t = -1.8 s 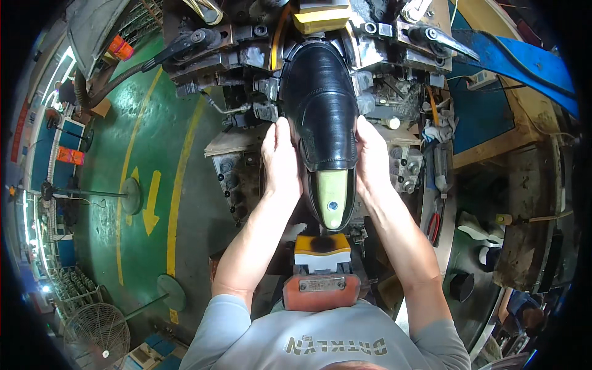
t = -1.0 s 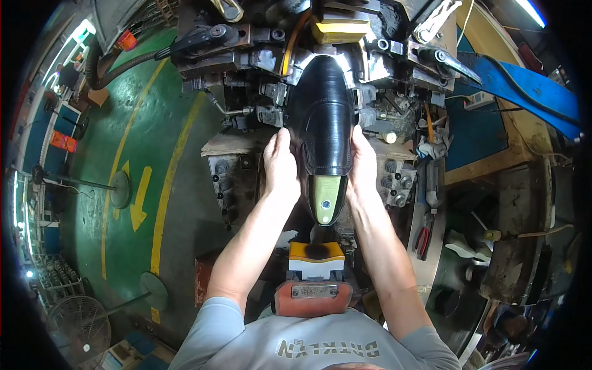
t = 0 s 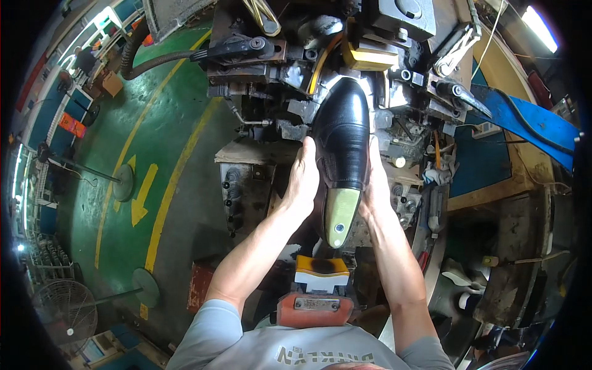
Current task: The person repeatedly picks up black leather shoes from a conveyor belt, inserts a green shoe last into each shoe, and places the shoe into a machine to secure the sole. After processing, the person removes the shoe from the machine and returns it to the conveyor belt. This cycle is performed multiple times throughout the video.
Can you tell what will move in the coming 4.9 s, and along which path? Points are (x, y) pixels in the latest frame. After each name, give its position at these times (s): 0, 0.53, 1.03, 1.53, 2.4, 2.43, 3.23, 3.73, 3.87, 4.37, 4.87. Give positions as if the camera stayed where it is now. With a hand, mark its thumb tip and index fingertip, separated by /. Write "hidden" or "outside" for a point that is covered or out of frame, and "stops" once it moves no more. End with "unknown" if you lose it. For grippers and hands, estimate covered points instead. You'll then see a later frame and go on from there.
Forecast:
black leather shoe on a green last: (342, 155) (340, 160) (341, 165) (338, 171) (338, 171) (338, 171) (338, 171) (334, 153) stops
left hand: (305, 139)/(320, 141) (297, 168)/(313, 170) (298, 168)/(319, 165) (288, 218)/(292, 230) (262, 208)/(279, 221) (260, 208)/(278, 220) (322, 188)/(292, 156) (336, 172)/(304, 144) (345, 180)/(297, 138) stops
right hand: (375, 140)/(348, 140) (365, 180)/(342, 177) (366, 180)/(344, 176) (380, 219)/(368, 223) (351, 285)/(343, 291) (350, 285)/(343, 291) (367, 311)/(360, 315) (372, 318)/(367, 320) (372, 319)/(367, 321) (369, 317)/(364, 320) (368, 317)/(363, 319)

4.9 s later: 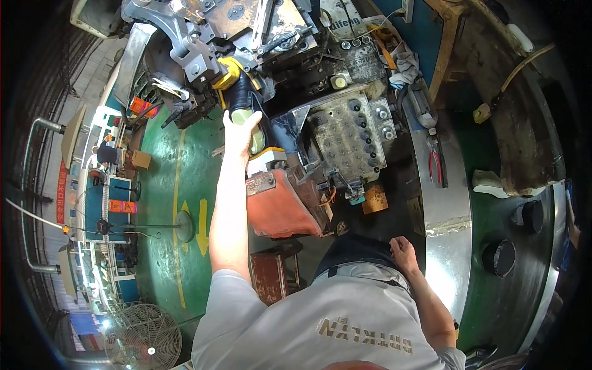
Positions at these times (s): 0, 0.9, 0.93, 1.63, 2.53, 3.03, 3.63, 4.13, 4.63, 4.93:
black leather shoe on a green last: (244, 105) (262, 135) (264, 141) (421, 212) (490, 312) (492, 317) stops
black leather shoe upper: (500, 257) (500, 257) (500, 257) (500, 257) (500, 257) (499, 267) (467, 255) (458, 239) (472, 261) (473, 266)
green shoe last: (489, 184) (489, 184) (489, 184) (489, 184) (489, 184) (489, 184) (488, 197) (481, 215) (441, 245) (437, 249)
left hand: (260, 115)/(229, 111) (240, 142)/(265, 125) (239, 154)/(273, 128) (405, 228)/(410, 198) (447, 262)/(449, 253) (471, 266)/(471, 260) (471, 262)/(470, 260) (455, 257)/(456, 251) (462, 231)/(466, 238) (464, 238)/(470, 242)
right hand: (393, 240)/(392, 245) (393, 239)/(393, 243) (394, 239)/(393, 242) (408, 259)/(442, 230) (492, 314)/(489, 308) (491, 274)/(496, 274) (515, 209)/(514, 212) (512, 218)/(512, 220) (510, 279)/(508, 270) (506, 285)/(503, 277)

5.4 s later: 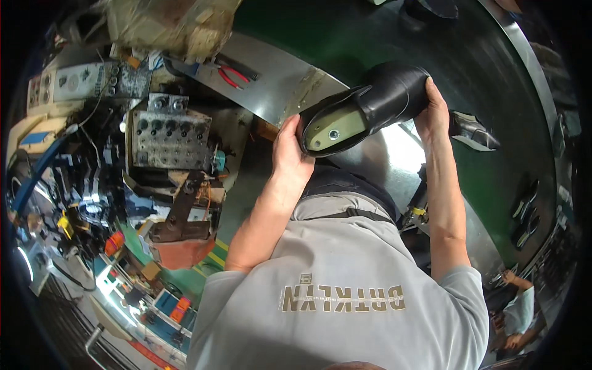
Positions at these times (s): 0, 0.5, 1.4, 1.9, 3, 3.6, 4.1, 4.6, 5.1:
black leather shoe upper: (375, 104) (355, 129) (146, 217) (117, 229) (105, 210) (106, 207) (104, 213) (106, 212) (105, 217)
green shoe last: (335, 129) (342, 184) (193, 261) (153, 250) (131, 217) (131, 216) (127, 222) (128, 219) (124, 221)
left hand: (296, 115)/(302, 112) (308, 154)/(329, 157) (133, 232)/(142, 221) (115, 243)/(114, 235) (107, 219)/(107, 211) (111, 216)/(109, 209) (108, 221)/(110, 206) (120, 218)/(120, 207) (120, 220)/(119, 210)
right hand: (430, 78)/(418, 75) (388, 58)/(378, 61) (106, 175)/(116, 177) (107, 204)/(112, 208) (100, 190)/(104, 195) (104, 187)/(106, 190) (96, 193)/(102, 198) (109, 195)/(115, 202) (111, 196)/(115, 203)

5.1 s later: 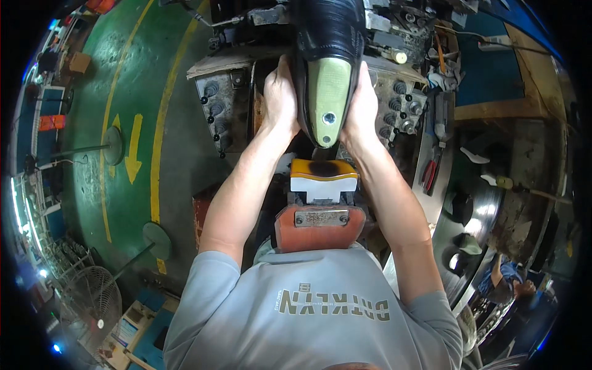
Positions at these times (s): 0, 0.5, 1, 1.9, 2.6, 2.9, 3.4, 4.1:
green shoe last: (327, 100) (308, 92) (308, 92) hidden hidden hidden hidden hidden
black leather shoe upper: (462, 207) (462, 207) (462, 207) (462, 207) (462, 207) (462, 277) (393, 257) (370, 224)
green shoe last: (475, 155) (475, 155) (475, 155) (475, 155) (475, 155) (475, 155) (464, 251) (430, 269)
left hand: (281, 57)/(309, 59) (276, 120)/(278, 133) (279, 206)/(279, 207) (384, 242)/(385, 240) (424, 265)/(421, 261) (435, 270)/(434, 268) (441, 288)/(438, 282) (434, 275)/(432, 268)
right hand: (364, 63)/(334, 57) (393, 111)/(371, 116) (380, 177)/(366, 183) (407, 263)/(397, 261) (456, 277)/(455, 277) (457, 269)/(453, 272) (465, 260)/(460, 259) (437, 267)/(444, 270)

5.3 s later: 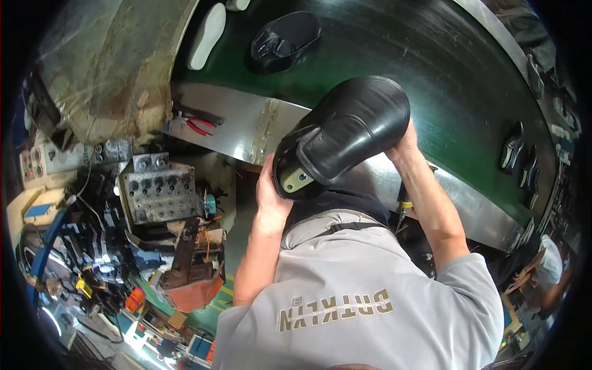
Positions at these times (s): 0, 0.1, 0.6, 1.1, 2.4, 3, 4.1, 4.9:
black leather shoe upper: (344, 131) (341, 129) (334, 120) (314, 165) (135, 288) (116, 272) (117, 267) (115, 274)
green shoe last: (296, 179) (296, 172) (316, 156) (329, 225) (166, 304) (135, 277) (137, 275) (131, 283)
left hand: (272, 157)/(284, 148) (271, 157)/(280, 149) (271, 156)/(275, 152) (277, 174)/(291, 174) (141, 296)/(137, 287) (122, 278)/(120, 271) (126, 271)/(125, 262) (126, 275)/(124, 262)
right hand: (400, 95)/(382, 91) (405, 86)/(381, 87) (376, 77)/(367, 77) (318, 85)/(311, 88) (114, 264)/(121, 271) (107, 254)/(111, 258) (110, 251)/(115, 255) (108, 256)/(114, 261)

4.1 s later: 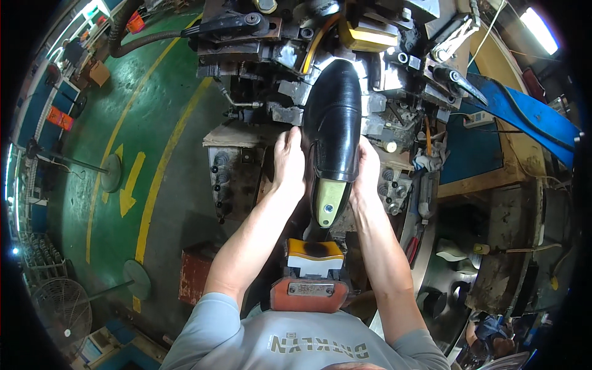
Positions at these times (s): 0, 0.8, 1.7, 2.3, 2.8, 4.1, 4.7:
black leather shoe upper: hidden hidden hidden (270, 220) (274, 225) (411, 311) (410, 348)
green shoe last: hidden hidden hidden hidden hidden (388, 335) (417, 344)
black leather shoe upper: (332, 137) (335, 136) (333, 153) stops
left hand: (293, 128)/(306, 128) (293, 133)/(315, 137) (290, 154)/(313, 156) (274, 241)/(275, 241) (294, 251)/(291, 239) (406, 317)/(403, 298) (402, 295)/(405, 277)
right hand: (360, 133)/(345, 133) (368, 137)/(343, 132) (359, 169)/(339, 169) (383, 223)/(375, 222) (368, 251)/(360, 246) (409, 337)/(392, 319) (414, 352)/(411, 345)

